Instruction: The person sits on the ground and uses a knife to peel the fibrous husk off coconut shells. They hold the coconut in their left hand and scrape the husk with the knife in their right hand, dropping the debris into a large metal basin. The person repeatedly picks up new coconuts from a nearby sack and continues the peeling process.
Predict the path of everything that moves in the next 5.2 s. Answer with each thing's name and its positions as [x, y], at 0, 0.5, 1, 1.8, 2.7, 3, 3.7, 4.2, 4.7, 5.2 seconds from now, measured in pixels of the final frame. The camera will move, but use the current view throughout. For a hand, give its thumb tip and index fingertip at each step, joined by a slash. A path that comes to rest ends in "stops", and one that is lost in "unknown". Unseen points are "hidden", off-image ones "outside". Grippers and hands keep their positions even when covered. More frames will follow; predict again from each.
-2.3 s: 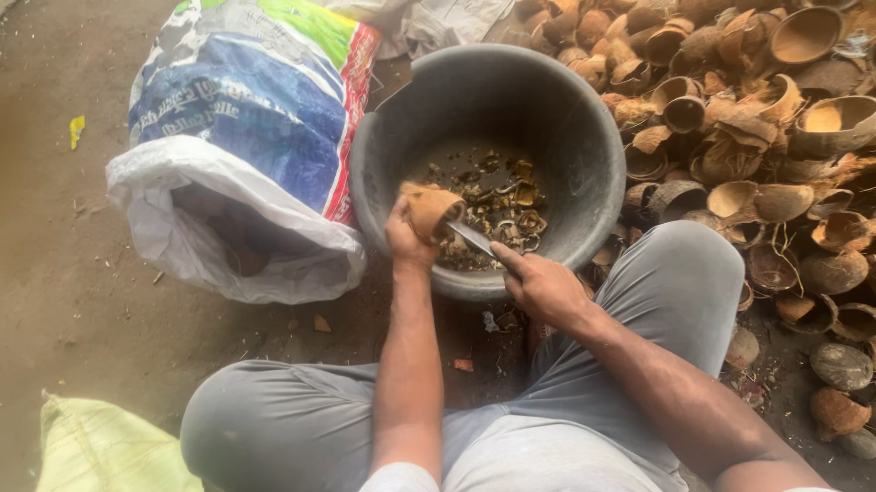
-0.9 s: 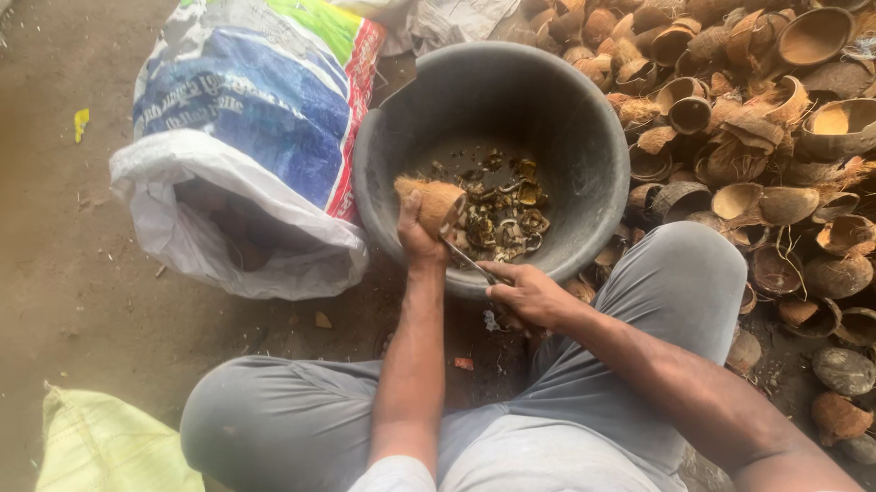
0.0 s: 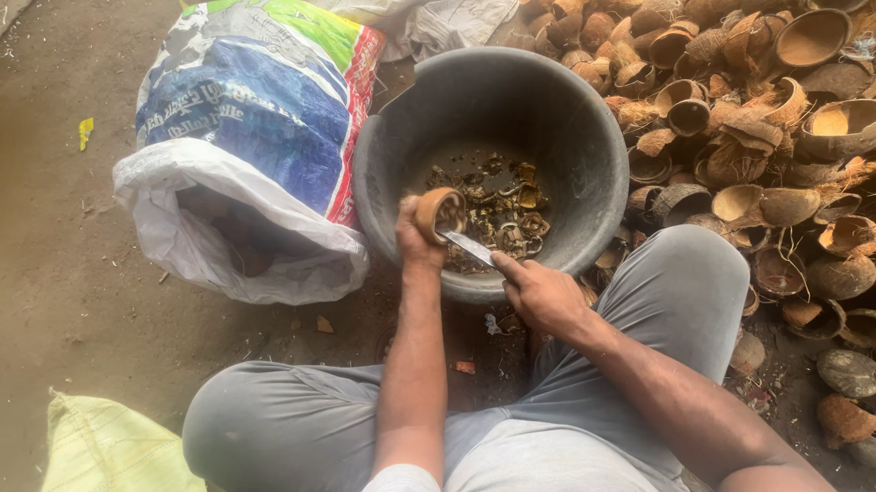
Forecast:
knife: [475, 249] [478, 266] [488, 283] [475, 282] [483, 280] [476, 280] [467, 261] [465, 283] [474, 260] [475, 257]
cup-shaped brown coconut shell: [438, 215] [420, 216] [434, 221] [432, 220] [431, 222] [431, 218] [420, 211] [423, 218] [421, 209] [408, 211]
left hand: [416, 197]/[423, 194] [396, 201]/[400, 181] [422, 203]/[425, 185] [424, 201]/[417, 193] [410, 201]/[417, 190] [411, 198]/[419, 186] [407, 202]/[400, 201] [408, 202]/[407, 186] [401, 195]/[397, 188] [389, 195]/[383, 191]
right hand: [510, 284]/[496, 252] [516, 301]/[502, 267] [518, 311]/[502, 284] [500, 306]/[477, 288] [515, 302]/[494, 278] [503, 306]/[483, 279] [484, 296]/[474, 272] [489, 309]/[470, 290] [488, 287]/[474, 276] [491, 291]/[485, 268]

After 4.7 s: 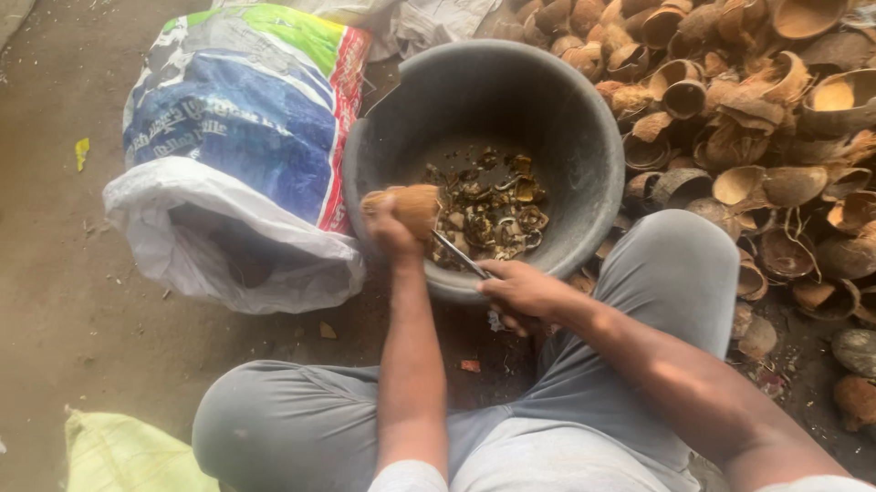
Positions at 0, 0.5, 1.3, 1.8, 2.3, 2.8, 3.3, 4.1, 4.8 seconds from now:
cup-shaped brown coconut shell: [409, 209] [396, 212] [426, 215] [413, 211] [419, 211] [410, 211] [413, 214] [430, 213] [422, 216]
left hand: [388, 197]/[383, 190] [375, 198]/[369, 194] [409, 192]/[418, 182] [390, 202]/[395, 182] [410, 201]/[407, 197] [401, 195]/[399, 195] [379, 204]/[393, 188] [418, 199]/[415, 194] [398, 197]/[410, 192]
right hand: [479, 284]/[466, 274] [484, 287]/[477, 264] [505, 261]/[489, 234] [510, 280]/[493, 250] [490, 287]/[476, 258] [481, 302]/[473, 294] [506, 294]/[492, 259] [476, 287]/[470, 264] [504, 282]/[490, 252]

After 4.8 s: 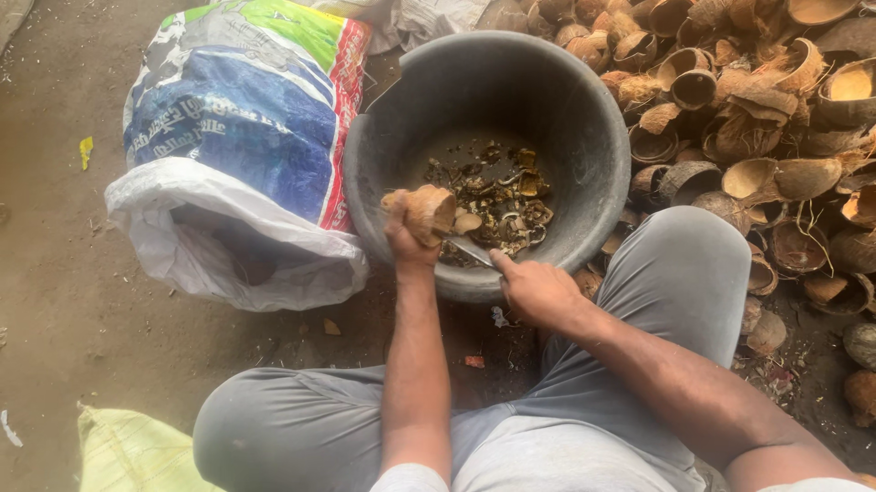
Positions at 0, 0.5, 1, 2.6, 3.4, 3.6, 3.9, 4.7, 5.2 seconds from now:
knife: [475, 251] [470, 258] [471, 264] [484, 218] [478, 220] [469, 222] [462, 242] [458, 224] [484, 246]
coconut shell with pointed husk tuft: hidden hidden hidden hidden hidden hidden hidden [386, 233] [405, 208]
left hand: [402, 195]/[414, 189] [404, 198]/[411, 201] [391, 194]/[393, 194] [259, 164]/[267, 158] [319, 221]/[302, 219] [334, 233]/[313, 227] [340, 243]/[321, 241] [349, 221]/[378, 199] [392, 201]/[394, 182]
right hand: [509, 281]/[495, 250] [488, 278]/[481, 251] [497, 287]/[487, 266] [510, 256]/[517, 219] [497, 255]/[505, 223] [491, 256]/[496, 222] [489, 272]/[491, 237] [493, 266]/[486, 226] [527, 288]/[515, 251]

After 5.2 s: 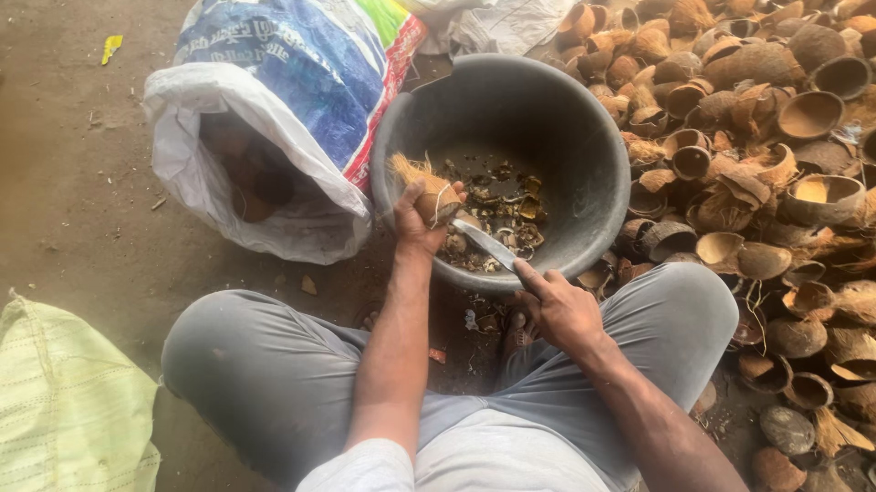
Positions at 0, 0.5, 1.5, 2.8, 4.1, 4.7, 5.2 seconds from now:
knife: [493, 247] [490, 251] [482, 261] [770, 231] [485, 260] [482, 263] [481, 268]
coconut shell with pointed husk tuft: [430, 194] [436, 202] [435, 202] [459, 177] [432, 191] [444, 196] [446, 200]
left hand: [426, 181]/[424, 170] [435, 185]/[436, 180] [422, 179]/[426, 181] [440, 173]/[454, 162] [424, 181]/[437, 170] [434, 181]/[440, 180] [439, 181]/[443, 185]
right hand: [521, 295]/[518, 260] [511, 290]/[510, 261] [496, 285]/[492, 261] [674, 211]/[670, 209] [510, 296]/[503, 263] [494, 286]/[488, 261] [494, 298]/[485, 276]

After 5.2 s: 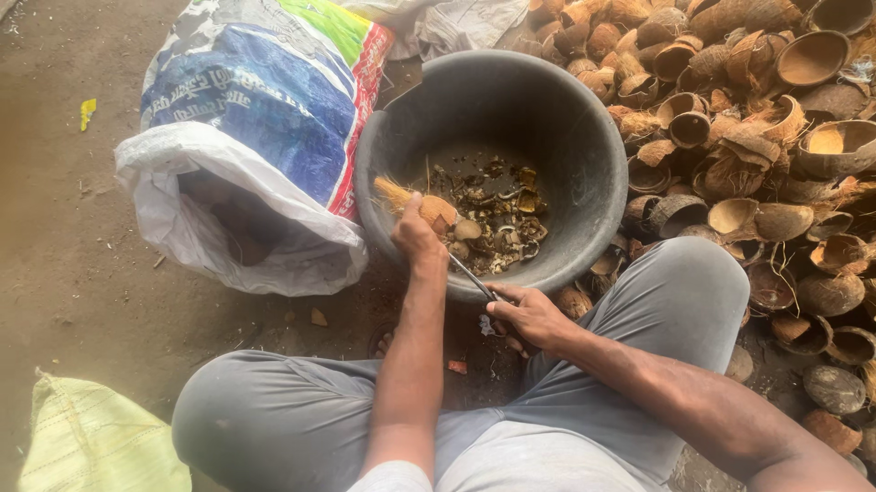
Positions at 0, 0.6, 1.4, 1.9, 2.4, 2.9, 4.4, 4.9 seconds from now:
knife: [474, 279] [482, 271] [482, 258] [500, 185] [526, 189] [544, 109] [477, 263] [481, 268]
coconut shell with pointed husk tuft: [428, 212] [429, 211] [422, 206] [478, 219] [492, 214] [512, 240] [407, 213] [431, 219]
small brown coconut shell fragment: hidden hidden hidden hidden hidden [540, 159] [769, 366] [769, 366]
left hand: [417, 195]/[423, 197] [424, 193]/[432, 190] [389, 195]/[415, 189] [459, 207]/[484, 206] [515, 211]/[494, 199] [521, 216]/[528, 221] [400, 199]/[395, 187] [434, 206]/[433, 195]
right hand: [491, 309]/[479, 285] [505, 301]/[489, 279] [506, 290]/[501, 259] [498, 243]/[516, 224] [541, 225]/[558, 212] [544, 175]/[565, 154] [507, 287]/[507, 269] [509, 287]/[511, 272]

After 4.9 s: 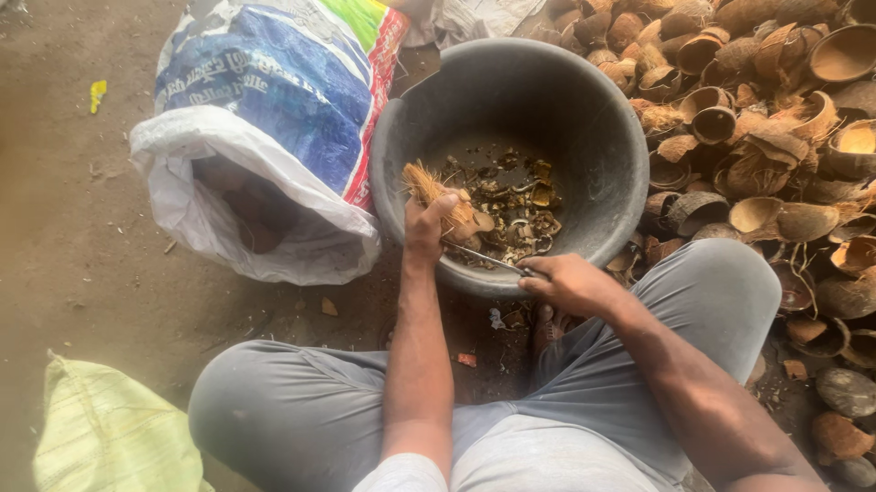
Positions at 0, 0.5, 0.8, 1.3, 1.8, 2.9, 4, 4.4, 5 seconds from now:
knife: [494, 261] [500, 262] [507, 255] [492, 255] [495, 251] [496, 254] [473, 265] [476, 255] [480, 256]
coconut shell with pointed husk tuft: [445, 209] [431, 205] [418, 206] [422, 210] [443, 206] [426, 202] [434, 201] [432, 200] [442, 206]
left hand: [449, 196]/[447, 185] [427, 189]/[417, 166] [387, 188]/[407, 182] [405, 192]/[412, 185] [435, 192]/[446, 191] [406, 189]/[415, 179] [422, 194]/[433, 183] [423, 191]/[437, 183] [432, 197]/[443, 191]
right hand: [523, 281]/[524, 266] [528, 282]/[527, 264] [531, 278]/[525, 256] [527, 275]/[522, 253] [531, 275]/[527, 257] [522, 284]/[524, 267] [503, 283]/[496, 310] [499, 274]/[495, 299] [501, 275]/[497, 301]

